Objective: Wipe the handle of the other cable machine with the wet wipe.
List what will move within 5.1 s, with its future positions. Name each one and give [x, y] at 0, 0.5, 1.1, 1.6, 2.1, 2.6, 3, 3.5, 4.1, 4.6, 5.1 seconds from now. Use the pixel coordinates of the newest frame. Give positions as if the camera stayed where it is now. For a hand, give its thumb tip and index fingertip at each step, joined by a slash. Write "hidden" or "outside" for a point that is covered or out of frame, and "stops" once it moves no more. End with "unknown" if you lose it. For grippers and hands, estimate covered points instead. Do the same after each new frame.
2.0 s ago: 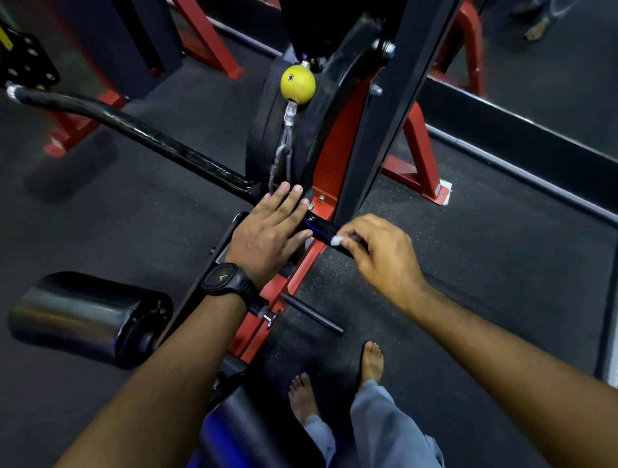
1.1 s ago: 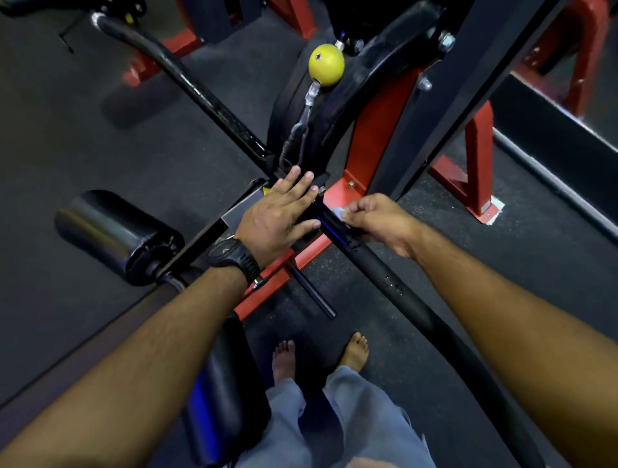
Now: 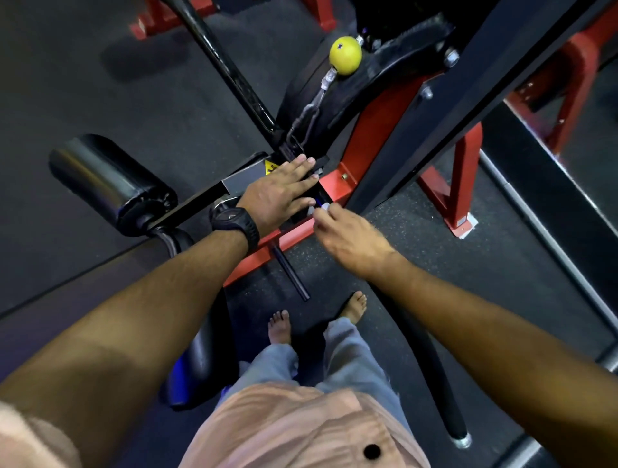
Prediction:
small white wet wipe: [318, 208] [325, 204] [333, 199] [345, 211] [337, 203] [341, 215] [347, 243] [345, 230] [346, 246] [347, 222] [352, 225]
left hand: [311, 197]/[312, 175] [312, 198]/[313, 174] [311, 199]/[310, 174] [313, 200]/[309, 175] [310, 201]/[311, 174] [319, 212]/[314, 181] [321, 213]/[317, 181] [321, 213]/[314, 186] [328, 215]/[320, 178] [331, 220]/[320, 181] [332, 220]/[320, 181]
right hand: [329, 238]/[320, 233] [341, 244]/[339, 239] [337, 198]/[334, 201] [343, 216]/[345, 215] [340, 213]/[338, 215] [347, 222]/[348, 224] [349, 244]/[347, 241] [345, 258]/[345, 246] [352, 252]/[346, 246] [355, 227]/[353, 227] [352, 229]/[341, 235]

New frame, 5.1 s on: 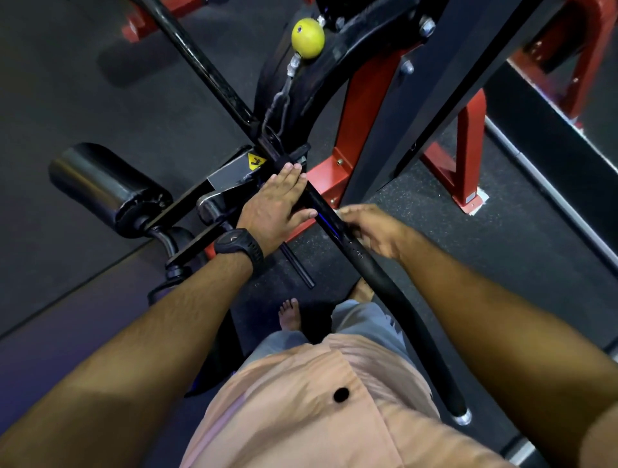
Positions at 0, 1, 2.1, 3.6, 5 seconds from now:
small white wet wipe: [337, 211] [349, 247] [350, 256] [368, 249] [366, 285]
left hand: [314, 208]/[301, 169] [312, 208]/[299, 170] [313, 206]/[303, 170] [336, 237]/[318, 197] [331, 231]/[322, 197]
right hand: [337, 215]/[327, 222] [347, 248]/[348, 248] [350, 273]/[349, 266] [369, 251]/[368, 252] [382, 290]/[373, 280]

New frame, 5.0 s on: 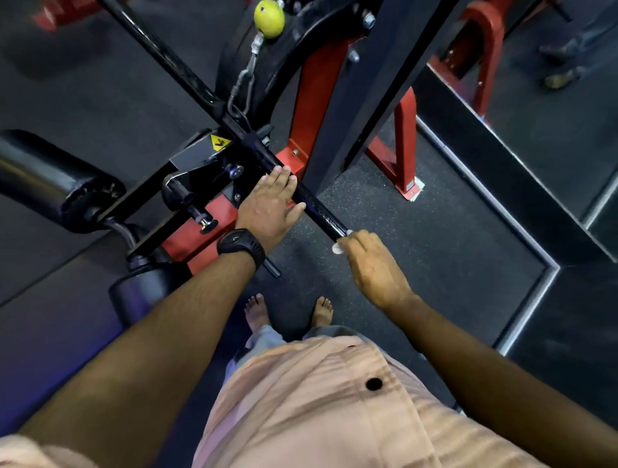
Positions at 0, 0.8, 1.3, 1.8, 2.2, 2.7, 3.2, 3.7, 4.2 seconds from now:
small white wet wipe: [337, 248] [336, 225] [333, 216] [351, 243] [351, 243] [351, 243] [351, 243] [354, 241] [356, 245]
left hand: [301, 201]/[289, 172] [306, 209]/[288, 175] [310, 214]/[293, 182] [310, 217]/[294, 186] [314, 219]/[299, 188] [311, 219]/[302, 187] [325, 228]/[310, 194] [328, 238]/[312, 204] [332, 240]/[318, 209]
right hand: [351, 251]/[343, 243] [341, 232]/[342, 234] [339, 223]/[336, 226] [345, 238]/[343, 237] [343, 258]/[335, 255] [346, 273]/[346, 271] [362, 246]/[356, 244] [352, 243]/[350, 248] [362, 252]/[360, 250]

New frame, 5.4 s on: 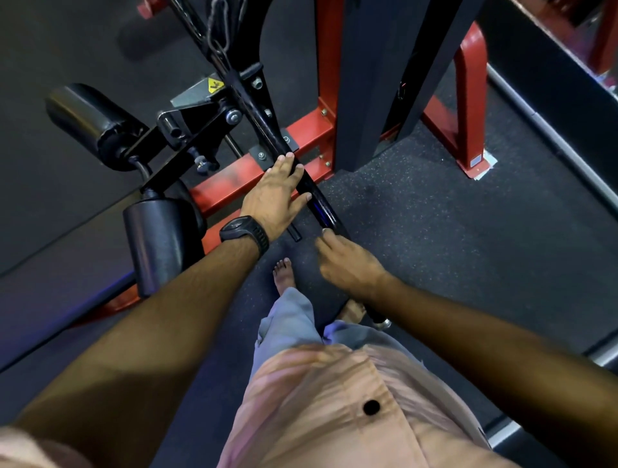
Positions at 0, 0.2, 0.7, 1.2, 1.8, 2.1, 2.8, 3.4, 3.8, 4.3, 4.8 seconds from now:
small white wet wipe: [329, 226] [330, 232] [327, 209] [339, 225] [349, 245] [347, 247] hidden hidden [330, 243] [349, 246] [344, 230]
left hand: [306, 191]/[297, 160] [307, 190]/[297, 158] [309, 201]/[297, 168] [314, 211]/[302, 173] [318, 219]/[307, 181] [315, 217]/[308, 181] [306, 208]/[311, 180] [301, 206]/[309, 183] [307, 207]/[310, 181] [313, 217]/[310, 183] [317, 222]/[315, 188]
right hand: [328, 257]/[323, 245] [339, 240]/[335, 230] [337, 216]/[335, 213] [338, 224]/[336, 223] [343, 237]/[339, 235] [346, 244]/[344, 244] [321, 250]/[321, 251] [320, 268]/[322, 262] [337, 253]/[340, 246] [352, 248]/[351, 246] [347, 239]/[341, 238]

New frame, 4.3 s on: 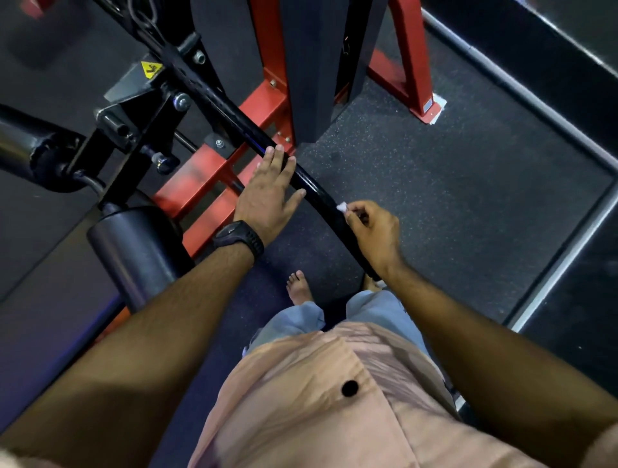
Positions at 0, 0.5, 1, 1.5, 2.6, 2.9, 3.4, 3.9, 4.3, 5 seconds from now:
small white wet wipe: [342, 207] [332, 193] [338, 208] [335, 232] hidden hidden [349, 232] [340, 215] [353, 236] hidden
left hand: [299, 187]/[287, 153] [305, 191]/[293, 157] [308, 200]/[301, 168] [309, 201]/[307, 172] [305, 208]/[305, 180] [308, 210]/[307, 180] [314, 218]/[308, 182] [319, 219]/[312, 183] [318, 220]/[311, 183] [318, 215]/[313, 185]
right hand: [346, 208]/[344, 207] [337, 202]/[331, 203] [340, 210]/[335, 207] [341, 237]/[337, 228] [326, 240]/[324, 242] [348, 253]/[344, 250] [351, 236]/[349, 229] [345, 222]/[340, 221] [353, 234]/[348, 233] [325, 249]/[323, 251]

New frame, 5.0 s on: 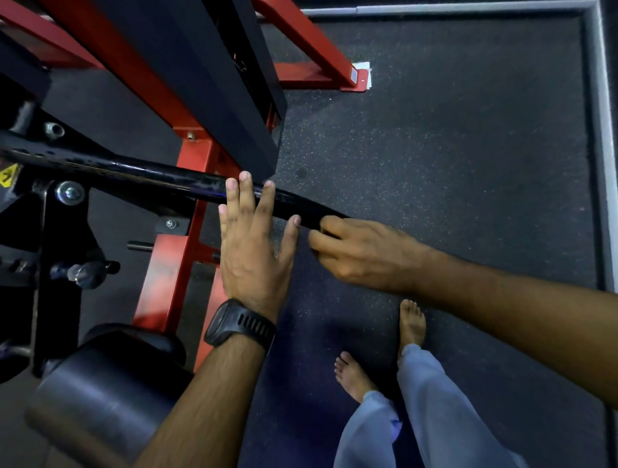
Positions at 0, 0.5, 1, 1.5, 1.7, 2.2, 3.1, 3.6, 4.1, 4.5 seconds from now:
small white wet wipe: hidden hidden [362, 197] [340, 194] [320, 197] [340, 214] [355, 244] [371, 267] [392, 246] [365, 235]
left hand: [292, 211]/[264, 180] [294, 191]/[266, 157] [302, 200]/[267, 165] [300, 209]/[267, 172] [300, 219]/[268, 181] [300, 222]/[270, 184] [316, 232]/[285, 193] [315, 231]/[286, 194] [316, 222]/[287, 187] [315, 232]/[286, 197]
right hand: [332, 250]/[332, 256] [378, 223]/[369, 225] [363, 196]/[351, 192] [343, 196]/[335, 197] [320, 198]/[315, 204] [335, 214]/[332, 221] [370, 241]/[363, 239] [386, 265]/[376, 261] [399, 241]/[391, 240] [359, 229]/[354, 231]

